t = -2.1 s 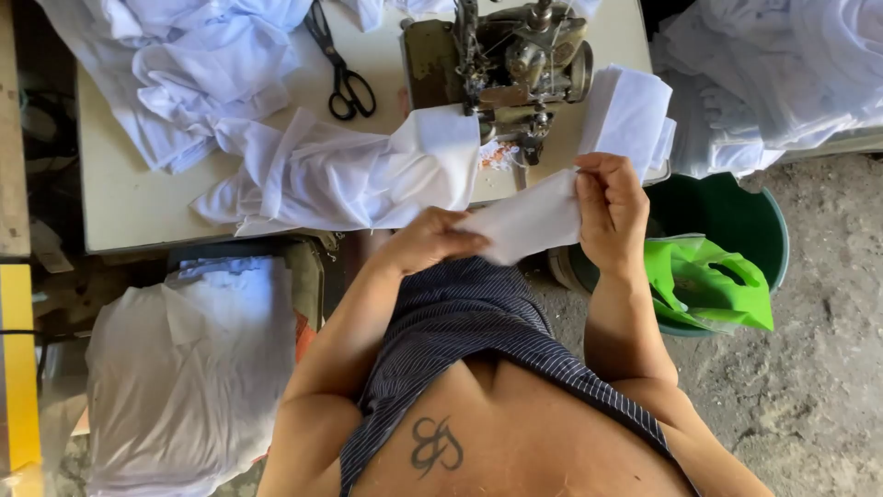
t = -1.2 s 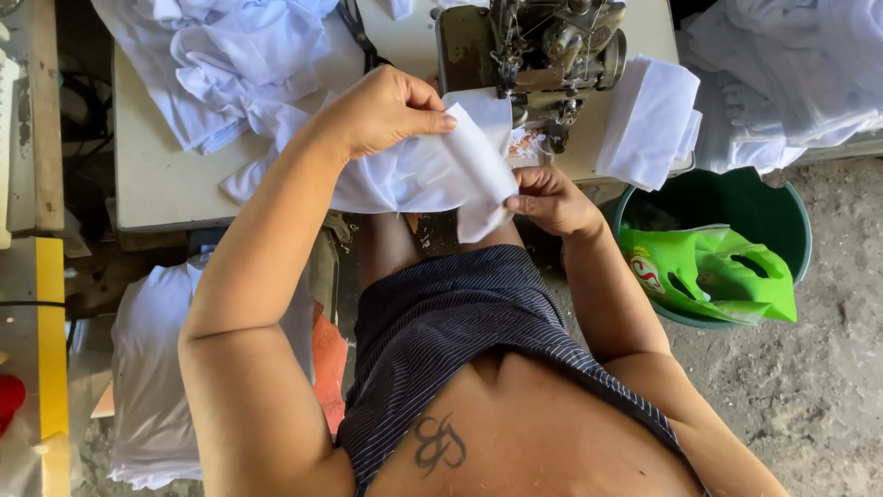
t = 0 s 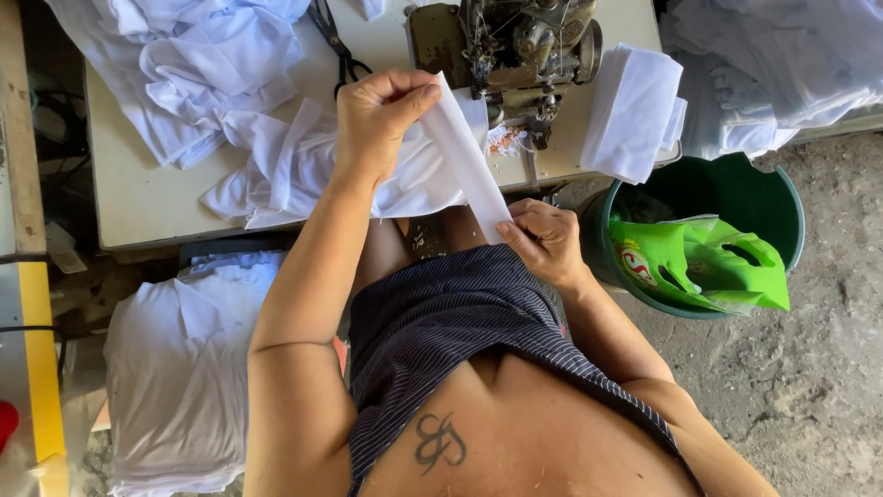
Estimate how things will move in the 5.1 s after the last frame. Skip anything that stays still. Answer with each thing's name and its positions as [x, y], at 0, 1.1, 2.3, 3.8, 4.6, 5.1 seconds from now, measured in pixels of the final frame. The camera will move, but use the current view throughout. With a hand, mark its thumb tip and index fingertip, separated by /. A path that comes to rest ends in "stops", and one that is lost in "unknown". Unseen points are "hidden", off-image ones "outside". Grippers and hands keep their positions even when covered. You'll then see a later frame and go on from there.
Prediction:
white fabric garment piece: [306, 168] [306, 168] [348, 141] [354, 121] [343, 126] [318, 157]
white fabric strip: [466, 159] [474, 169] [472, 153] [462, 85] [445, 49] hidden
left hand: [438, 91]/[433, 80] [456, 99]/[449, 78] [470, 146]/[488, 131] [476, 133]/[483, 123] [477, 114]/[479, 111] [420, 73]/[419, 64]
right hand: [499, 225]/[513, 242] [488, 238]/[505, 212] [508, 159]/[482, 146] [498, 136]/[484, 133] [527, 161]/[508, 156] [489, 192]/[478, 189]

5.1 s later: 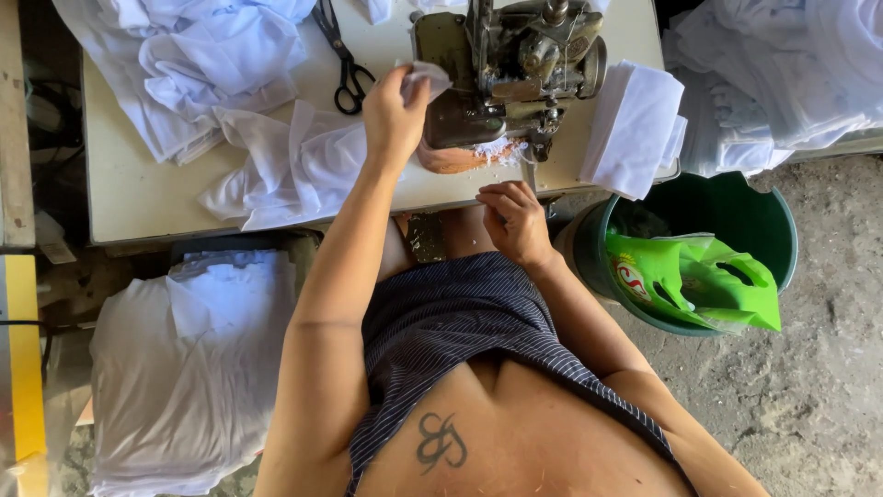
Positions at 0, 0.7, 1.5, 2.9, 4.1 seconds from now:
white fabric garment piece: [320, 166] [345, 182] [307, 176] [400, 239] [364, 155]
left hand: [424, 80]/[424, 70] [509, 233]/[504, 178] [397, 214]/[379, 205] [338, 195]/[338, 194] [470, 155]/[463, 114]
right hand: [488, 201]/[477, 197] [464, 220]/[482, 233] [446, 234]/[441, 216] [473, 214]/[467, 189] [452, 215]/[443, 213]

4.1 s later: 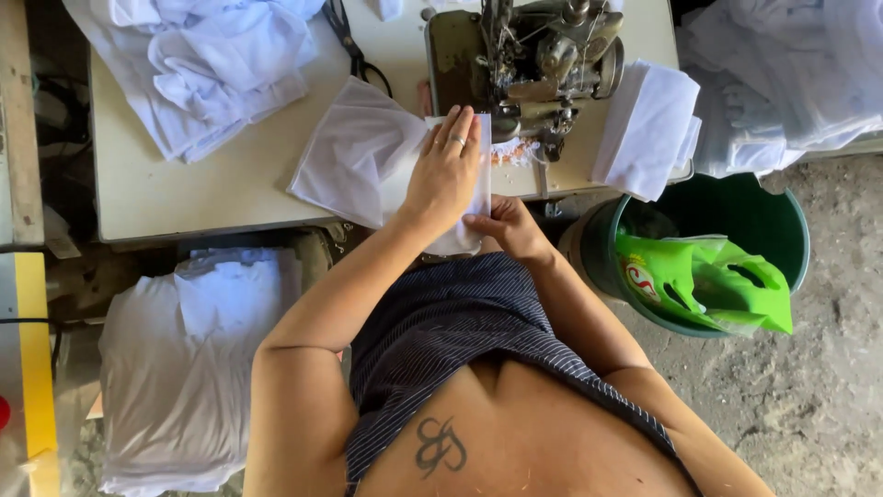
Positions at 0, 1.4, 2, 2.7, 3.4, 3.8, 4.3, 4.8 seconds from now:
white fabric garment piece: [379, 159] [426, 182] stops
white fabric strip: [651, 127] [671, 128] [672, 150] [512, 181] [486, 190] [486, 174] [493, 167] [480, 176]
left hand: [483, 157]/[478, 116] [635, 161]/[624, 154] [660, 186]/[658, 167] [469, 115]/[467, 122] [464, 122]/[432, 134] [440, 102]/[437, 89] [465, 95]/[463, 87] [453, 115]/[441, 108]
right hand: [466, 219]/[456, 216] [664, 168]/[658, 166] [666, 162]/[673, 149] [552, 201]/[551, 204] [513, 262]/[504, 256] [522, 240]/[522, 239] [522, 227]/[525, 242] [505, 230]/[508, 244]

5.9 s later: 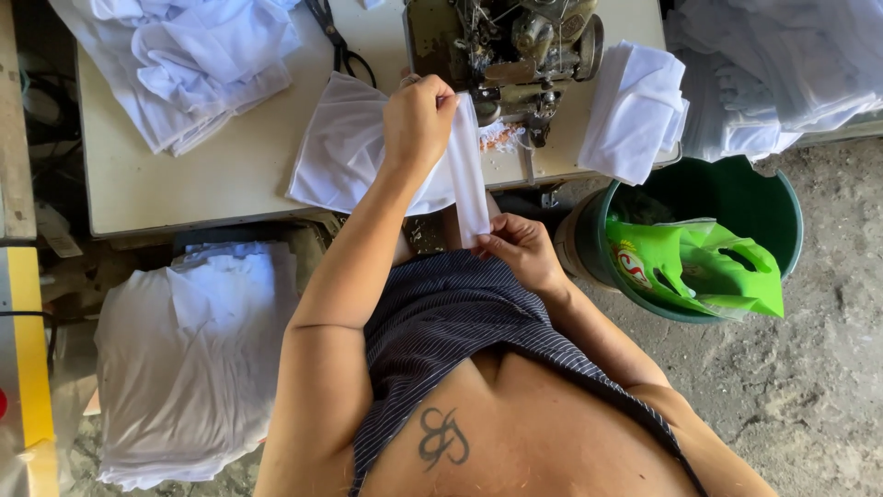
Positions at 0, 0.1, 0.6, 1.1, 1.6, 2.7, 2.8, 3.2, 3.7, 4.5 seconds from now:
white fabric garment piece: [359, 152] [359, 152] [374, 149] [371, 147] [372, 143] [380, 125] [384, 116] [380, 117] [372, 112] [378, 147]
white fabric strip: [468, 168] [469, 167] [476, 183] [473, 157] [471, 140] [460, 83] [460, 74] [454, 59] [439, 33] hidden
left hand: [453, 96]/[448, 109] [454, 96]/[446, 98] [510, 145]/[482, 96] [469, 139]/[481, 122] [469, 140]/[479, 123] [470, 124]/[475, 116] [470, 128]/[479, 117] [477, 118]/[477, 115] [473, 102]/[471, 93] [488, 142]/[487, 113]
right hand: [481, 238]/[481, 239] [485, 235]/[484, 234] [477, 231]/[477, 230] [478, 208]/[477, 201] [499, 133]/[479, 113] [499, 141]/[479, 132] [498, 134]/[480, 124] [500, 128]/[480, 122] [491, 171]/[491, 151] [478, 178]/[475, 174]

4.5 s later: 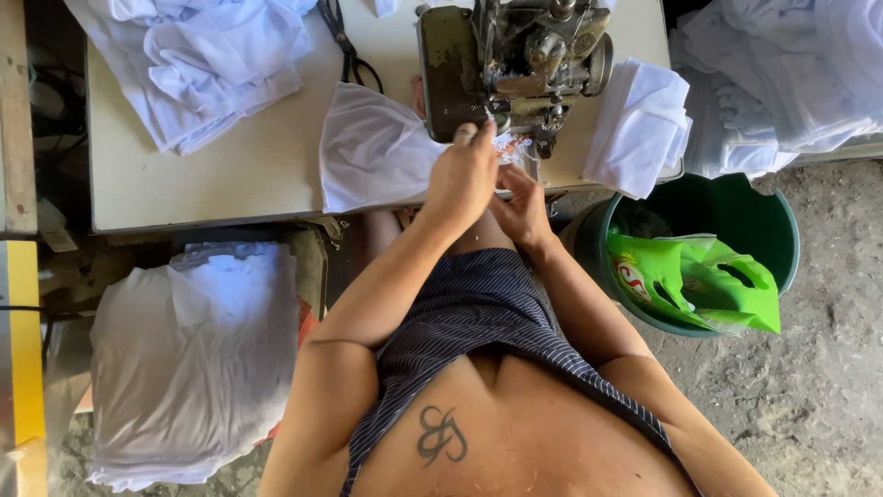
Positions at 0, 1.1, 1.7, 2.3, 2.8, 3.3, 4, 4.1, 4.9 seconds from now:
white fabric garment piece: [386, 155] [381, 178] [381, 223] [378, 186] [370, 165] [383, 160] [393, 160] stops
white fabric strip: hidden hidden hidden hidden [644, 129] [644, 129] [646, 128] [644, 129] [546, 198]
left hand: [495, 153]/[495, 126] [325, 123]/[326, 122] [376, 274]/[367, 266] [465, 88]/[447, 102] [486, 153]/[485, 115] [500, 165]/[488, 112] [491, 177]/[487, 148] [493, 178]/[488, 154] [551, 181]/[553, 180]
right hand: [483, 188]/[480, 184] [421, 279]/[413, 254] [409, 226]/[408, 221] [467, 199]/[442, 179] [469, 208]/[466, 208] [715, 125]/[723, 115] [690, 93]/[688, 97] [672, 88]/[679, 84] [533, 170]/[543, 145]

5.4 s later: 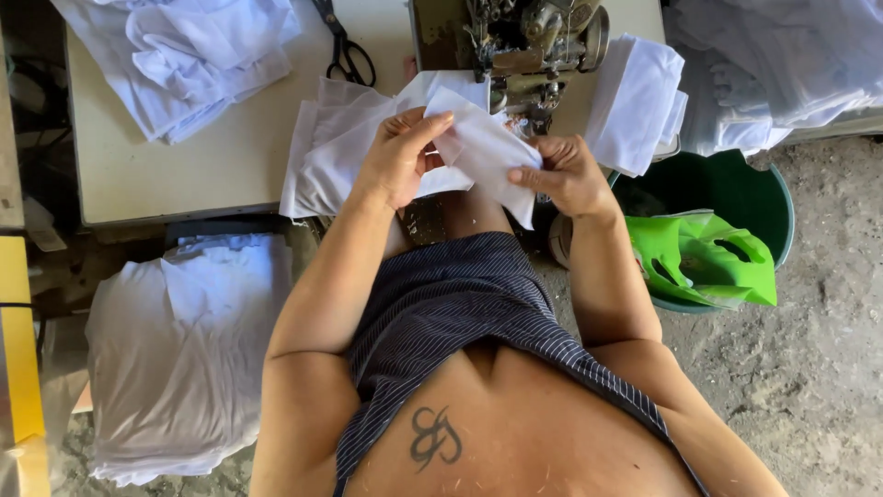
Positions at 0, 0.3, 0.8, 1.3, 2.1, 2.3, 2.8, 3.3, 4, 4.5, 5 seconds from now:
white fabric garment piece: [348, 149] [348, 149] [348, 149] [348, 149] [348, 149] [348, 149] [348, 149] [373, 143] [373, 145] [381, 143] [379, 140]
white fabric strip: [486, 152] [485, 154] [489, 157] [488, 163] [477, 140] [476, 141] [468, 159] [474, 174] [478, 152] stops
left hand: [452, 116]/[451, 129] [445, 141]/[448, 149] [449, 114]/[451, 108] [478, 114]/[446, 113] [471, 69]/[460, 67] [478, 62]/[472, 46] [460, 83]/[455, 67] [499, 130]/[479, 95] [479, 142]/[457, 110] [474, 165]/[468, 194] [452, 206]/[452, 204]
right hand: [504, 179]/[518, 175] [525, 148]/[536, 178] [520, 204]/[510, 190] [503, 246]/[515, 239] [499, 206]/[498, 213] [481, 210]/[493, 230] [472, 226]/[476, 220] [468, 225]/[473, 221] [472, 218]/[486, 219] [467, 220]/[485, 214] [478, 192]/[473, 185]

